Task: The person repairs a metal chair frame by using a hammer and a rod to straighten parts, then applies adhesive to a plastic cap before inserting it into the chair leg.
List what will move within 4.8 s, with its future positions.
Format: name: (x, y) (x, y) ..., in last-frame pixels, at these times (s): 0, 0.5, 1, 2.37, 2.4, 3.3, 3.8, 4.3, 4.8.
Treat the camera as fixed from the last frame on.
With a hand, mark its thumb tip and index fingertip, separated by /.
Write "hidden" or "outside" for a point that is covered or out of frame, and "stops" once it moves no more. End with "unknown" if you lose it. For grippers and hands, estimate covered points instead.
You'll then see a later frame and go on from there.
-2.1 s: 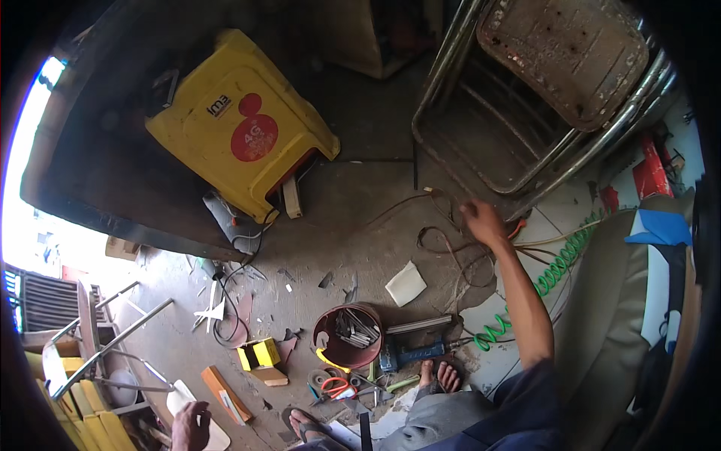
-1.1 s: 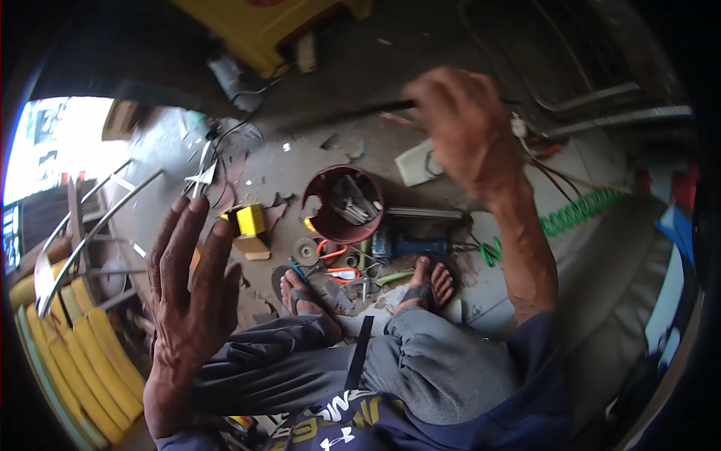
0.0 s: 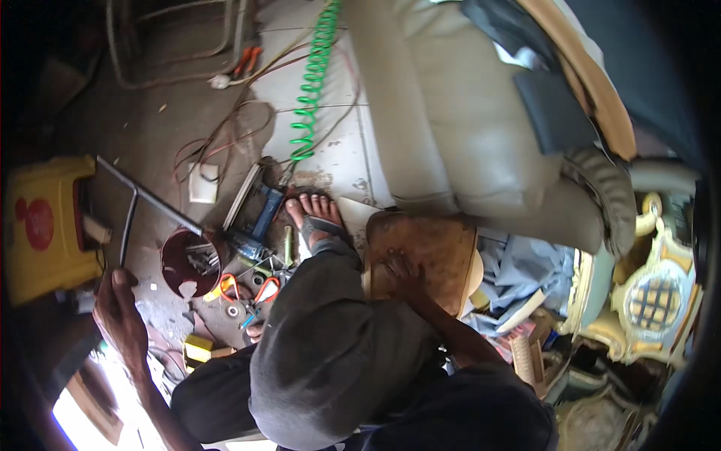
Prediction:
T-shaped metal rod wrench: (128, 220) (137, 205) (150, 209) (122, 60) (121, 58) (132, 64) (106, 75) (88, 60) (119, 62)
orange-handled claw hammer: hidden hidden hidden (254, 83) (251, 79) (216, 72) (236, 61) (236, 32) (234, 44)
brown square seat board: (421, 262) (418, 271) (527, 307) hidden hidden hidden hidden hidden hidden
left hand: (113, 273)/(123, 285) (124, 241)/(131, 255) (130, 234)/(138, 244) (125, 81)/(130, 91) (125, 79)/(130, 88) (139, 81)/(142, 88) (103, 88)/(101, 101) (82, 75)/(78, 91) (120, 78)/(122, 86)
right hand: (387, 294)/(386, 260) (466, 296)/(483, 287) (466, 347)/(476, 339) (250, 94)/(250, 86) (245, 89)/(246, 82) (216, 78)/(215, 71) (233, 66)/(230, 62) (230, 37)/(231, 39) (232, 50)/(228, 47)

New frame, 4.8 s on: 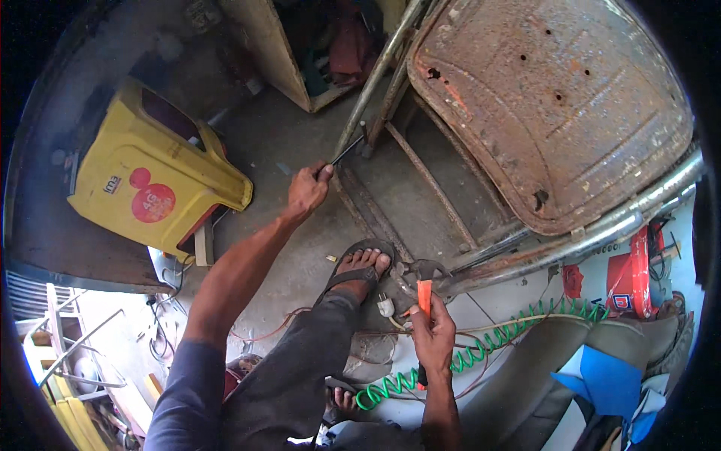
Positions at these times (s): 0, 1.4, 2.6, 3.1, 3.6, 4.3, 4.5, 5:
T-shaped metal rod wrench: (339, 158) (349, 164) (349, 175) (350, 162) (355, 161) (352, 107) (362, 107) (381, 103)
orange-handled claw hammer: (425, 300) (415, 133) (394, 156) (420, 151) (423, 155) (451, 211) (455, 209) (440, 156)
left hand: (329, 169)/(326, 174) (343, 173)/(341, 174) (345, 183)/(340, 185) (348, 168)/(341, 169) (349, 169)/(344, 169) (370, 126)/(361, 115) (374, 127)/(369, 116) (388, 135)/(384, 127)
right hand: (415, 308)/(420, 293) (419, 152)/(426, 128) (403, 172)/(409, 154) (422, 168)/(428, 149) (426, 171)/(431, 152) (448, 229)/(453, 211) (453, 229)/(457, 210) (444, 180)/(457, 155)

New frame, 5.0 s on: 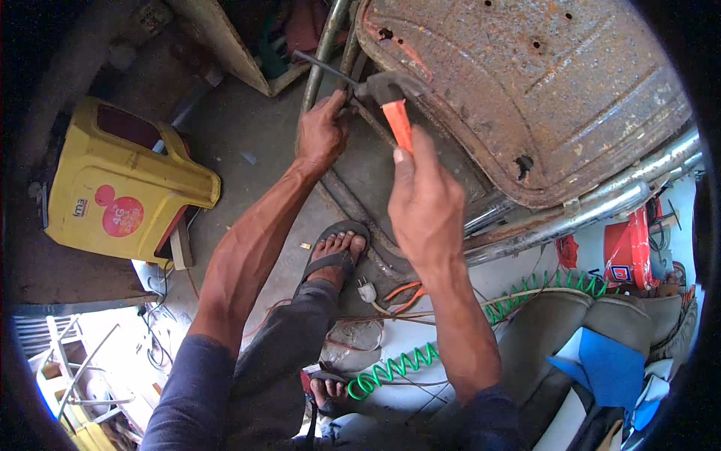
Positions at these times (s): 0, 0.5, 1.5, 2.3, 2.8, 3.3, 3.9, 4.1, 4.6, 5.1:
T-shaped metal rod wrench: (338, 77) (336, 73) (312, 93) (314, 91) (342, 172) (427, 265) (455, 256) (453, 259) (447, 252) (457, 257)
orange-handled claw hammer: (399, 126) (400, 113) (399, 68) (322, 89) (490, 148) (584, 343) (545, 353) (534, 354) (513, 356) (516, 395)
left hand: (349, 110)/(343, 101) (339, 110)/(340, 99) (327, 104)/(320, 95) (320, 122)/(322, 110) (374, 189)/(371, 187) (447, 290)/(450, 281) (458, 267)/(466, 264) (455, 267)/(458, 267) (446, 273)/(453, 270) (456, 276)/(453, 271)
right hand: (406, 155)/(420, 123) (400, 146)/(412, 121) (404, 90)/(411, 67) (350, 113)/(350, 80) (493, 168)/(493, 148) (571, 361)/(574, 328) (529, 367)/(535, 348) (520, 370)/(535, 348) (490, 381)/(516, 360) (498, 384)/(523, 361)

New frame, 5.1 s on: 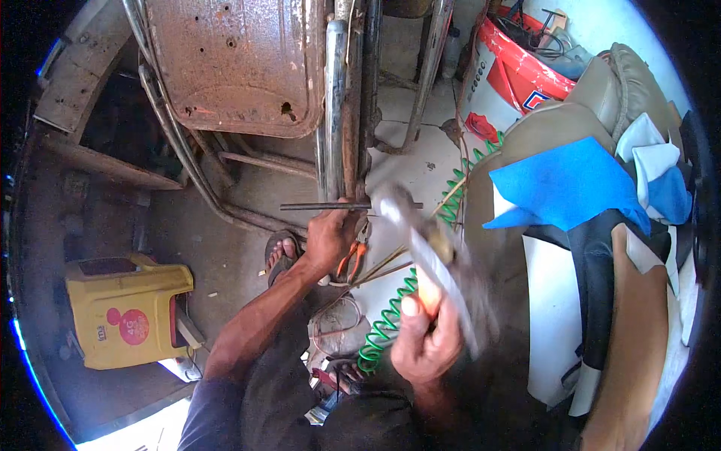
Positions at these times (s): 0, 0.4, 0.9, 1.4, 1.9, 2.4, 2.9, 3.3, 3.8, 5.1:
T-shaped metal rod wrench: (347, 206) (339, 205) (354, 217) (274, 210) (402, 129) (393, 91) (385, 87) (384, 81) (410, 87) (291, 284)
orange-handled claw hammer: (429, 284) (380, 251) (502, 269) (390, 230) (420, 220) (431, 224) (430, 222) (445, 200) (466, 140) (396, 237)
left hand: (357, 221)/(353, 219) (353, 221)/(351, 218) (352, 225)/(354, 217) (298, 206)/(290, 204) (405, 149)/(402, 140) (393, 110)/(390, 103) (392, 107)/(390, 105) (391, 105)/(383, 98) (386, 116)/(387, 106) (308, 300)/(309, 298)
right hand: (395, 283)/(405, 248) (383, 277)/(391, 249) (462, 279)/(491, 233) (390, 244)/(397, 230) (410, 235)/(418, 225) (422, 240)/(427, 231) (422, 239)/(427, 228) (436, 222)/(441, 210) (433, 154)/(436, 147) (371, 160)/(376, 147)

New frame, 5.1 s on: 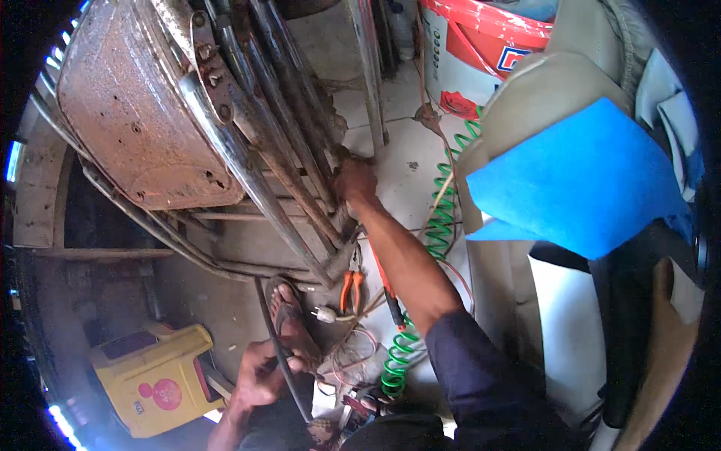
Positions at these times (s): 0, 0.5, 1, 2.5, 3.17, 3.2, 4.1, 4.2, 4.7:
T-shaped metal rod wrench: (279, 350) (268, 341) (274, 331) (382, 57) (385, 101) (385, 87) (334, 118) (330, 204) (210, 341)
orange-handled claw hammer: (383, 276) (383, 276) (383, 276) (432, 251) (489, 138) (525, 128) (432, 221) (406, 253) (370, 297)
grey plastic leg cap: (341, 158) (339, 179) (385, 216) (392, 232) stops
left hand: (300, 361)/(301, 358) (283, 349)/(285, 346) (287, 340)/(290, 340) (394, 87)/(387, 83) (388, 105)/(391, 97) (393, 105)/(394, 99) (367, 131)/(358, 124) (321, 181)/(314, 167) (237, 345)/(245, 335)
right hand: (341, 177)/(344, 161) (335, 189)/(336, 180) (382, 226)/(399, 192) (432, 305)/(438, 269) (468, 206)/(477, 177) (480, 205)/(489, 174) (437, 250)/(443, 250) (411, 273)/(417, 273) (387, 158)/(386, 142)

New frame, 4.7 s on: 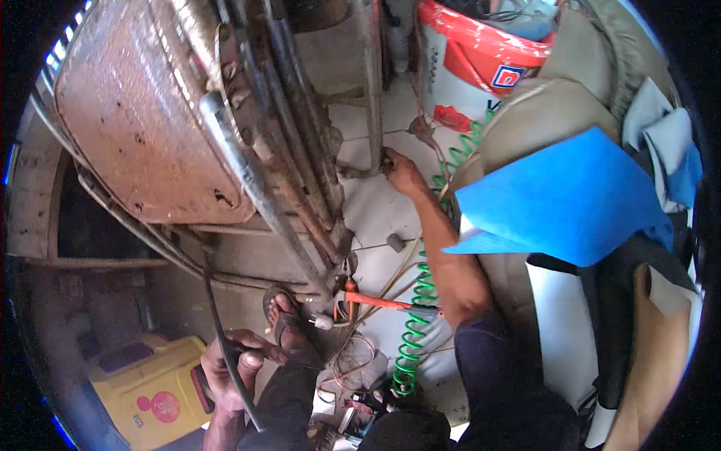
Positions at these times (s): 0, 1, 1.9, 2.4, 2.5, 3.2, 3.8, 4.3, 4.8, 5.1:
T-shaped metal rod wrench: (229, 352) hidden outside outside outside outside stops
grey plastic leg cap: (395, 241) (270, 340) outside outside outside outside outside outside outside outside
grey plastic leg cap: (386, 165) (235, 372) outside outside outside outside outside stops
right hand: (391, 169)/(389, 153) (262, 321)/(258, 302) (265, 450)/(269, 440) outside outside outside outside/(348, 450) outside (376, 449)/(367, 446) outside

